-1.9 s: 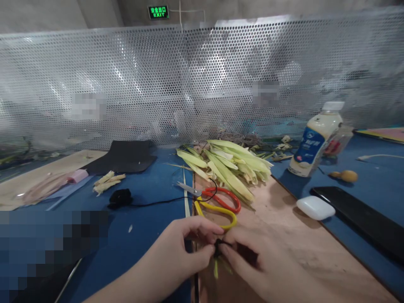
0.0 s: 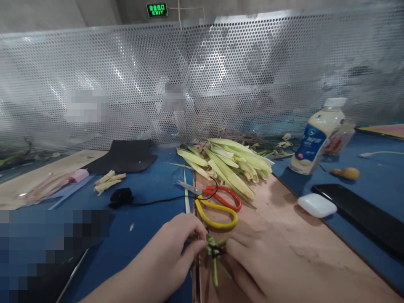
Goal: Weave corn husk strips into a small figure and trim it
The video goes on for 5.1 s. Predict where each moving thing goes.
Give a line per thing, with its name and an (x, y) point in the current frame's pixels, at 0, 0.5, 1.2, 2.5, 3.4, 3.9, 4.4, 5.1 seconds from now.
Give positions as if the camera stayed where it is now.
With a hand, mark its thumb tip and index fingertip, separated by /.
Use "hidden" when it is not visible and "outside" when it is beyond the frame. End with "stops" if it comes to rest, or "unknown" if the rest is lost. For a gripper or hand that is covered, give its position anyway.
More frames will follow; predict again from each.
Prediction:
woven green corn husk figure: (213, 248) (213, 247) (212, 243) (214, 239) (212, 240) (215, 237) (218, 236) (215, 246)
short piece of black string: (215, 250) (214, 249) (212, 247) (214, 244) (213, 242) (215, 238) (219, 232) (215, 231)
left hand: (200, 241)/(203, 248) (190, 235)/(195, 245) (182, 231)/(187, 240) (184, 231)/(188, 240) (202, 242)/(206, 252) (198, 229)/(199, 244) (198, 227)/(195, 244) (205, 235)/(202, 246)
right hand: (233, 258)/(233, 263) (234, 266)/(233, 266) (237, 260)/(235, 264) (243, 252)/(245, 251) (222, 243)/(223, 247) (233, 242)/(233, 252) (243, 237)/(248, 254) (232, 236)/(234, 247)

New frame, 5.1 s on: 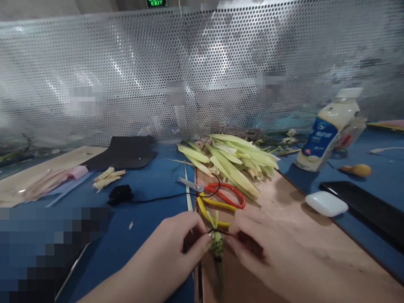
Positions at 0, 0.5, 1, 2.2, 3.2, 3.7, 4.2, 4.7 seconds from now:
woven green corn husk figure: (218, 247) (221, 264) (222, 267) (225, 271) (224, 268) (224, 272) stops
short piece of black string: (218, 231) (219, 244) (222, 247) (218, 249) (216, 245) (213, 251) (213, 250) (214, 246)
left hand: (208, 236)/(205, 247) (210, 250)/(214, 258) (220, 241)/(216, 251) (221, 256)/(213, 249) (219, 251)/(212, 244) (219, 247)/(210, 243) (217, 249)/(211, 245) (217, 250)/(213, 248)
right hand: (237, 237)/(239, 248) (231, 241)/(228, 250) (231, 246)/(232, 257) (227, 249)/(223, 251) (227, 246)/(227, 252) (224, 253)/(221, 261) (223, 255)/(222, 260) (228, 252)/(222, 251)

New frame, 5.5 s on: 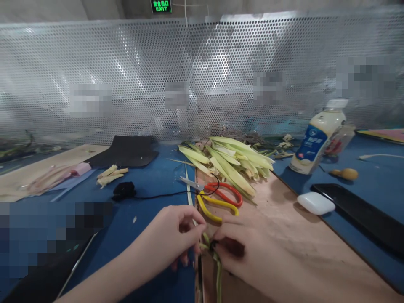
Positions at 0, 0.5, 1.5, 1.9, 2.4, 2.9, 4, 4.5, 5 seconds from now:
woven green corn husk figure: (216, 254) (217, 257) (219, 261) (221, 262) (221, 266) (222, 262) (221, 260) (223, 259) (227, 263)
short piece of black string: (213, 244) (213, 246) (212, 244) (212, 243) (213, 245) (213, 244) (210, 235) (218, 245) (222, 248)
left hand: (207, 227)/(205, 231) (207, 247)/(206, 250) (203, 245)/(207, 247) (203, 245)/(201, 257) (199, 251)/(197, 260) (199, 245)/(196, 256) (202, 230)/(207, 235) (210, 270)/(204, 270) (210, 259)/(208, 264)

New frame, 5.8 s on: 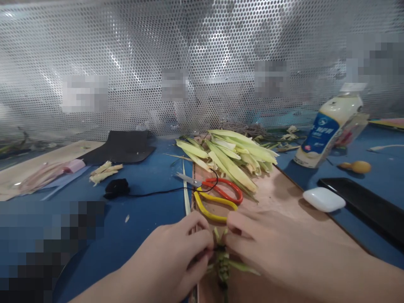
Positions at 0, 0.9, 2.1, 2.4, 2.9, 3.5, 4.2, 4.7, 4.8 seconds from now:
woven green corn husk figure: (223, 266) (222, 261) (221, 263) (222, 265) (224, 255) (222, 259) (218, 260) (216, 258) (216, 257)
short piece of black string: (220, 247) (220, 244) (220, 247) (222, 248) (223, 239) (222, 245) (216, 237) (213, 232) (213, 231)
left hand: (203, 251)/(209, 259) (203, 249)/(210, 259) (198, 252)/(201, 258) (203, 252)/(202, 259) (206, 239)/(213, 243) (215, 247)/(220, 247) (216, 232)/(215, 224) (212, 233)/(213, 213) (211, 235)/(215, 212)
right hand: (243, 241)/(243, 243) (248, 236)/(244, 247) (237, 257)/(243, 257) (240, 262)/(248, 261) (246, 231)/(232, 237) (239, 247)/(224, 249) (223, 233)/(219, 237) (220, 231)/(212, 225) (219, 232)/(208, 223)

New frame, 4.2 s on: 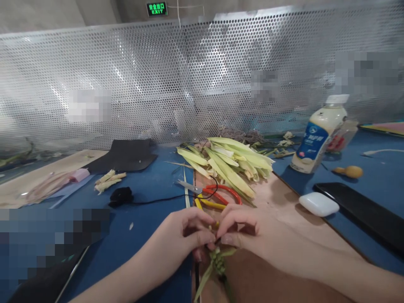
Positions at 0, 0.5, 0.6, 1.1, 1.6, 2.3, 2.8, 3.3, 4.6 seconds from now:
left hand: (216, 237)/(215, 229) (212, 238)/(213, 219) (211, 240)/(215, 218) (206, 235)/(213, 203) (210, 242)/(217, 205) (210, 238)/(215, 244) (208, 237)/(214, 244) (208, 235)/(212, 239) (211, 237)/(214, 242)
right hand: (223, 237)/(219, 241) (219, 235)/(212, 230) (219, 237)/(208, 228) (219, 238)/(210, 240) (220, 237)/(221, 241) (223, 240)/(229, 244) (220, 245)/(224, 246) (222, 246)/(228, 243) (219, 245)/(223, 242)

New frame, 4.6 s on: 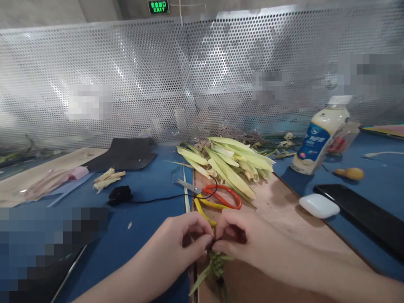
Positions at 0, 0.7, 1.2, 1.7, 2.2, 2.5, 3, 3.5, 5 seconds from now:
short piece of black string: (211, 246) (212, 240) (213, 240) (212, 238) (213, 239) (213, 237) (217, 238) (219, 243) (216, 251)
left hand: (210, 238)/(213, 243) (208, 245)/(213, 241) (209, 243)/(215, 243) (207, 241)/(214, 249) (210, 242)/(210, 248) (213, 240)/(215, 237) (214, 244)/(221, 249) (210, 241)/(215, 250) (186, 250)/(195, 263)
right hand: (218, 246)/(222, 243) (216, 237)/(225, 241) (215, 237)/(225, 241) (213, 233)/(223, 239) (214, 234)/(223, 242) (216, 233)/(224, 244) (217, 235)/(222, 241) (219, 235)/(229, 245) (238, 248)/(243, 255)

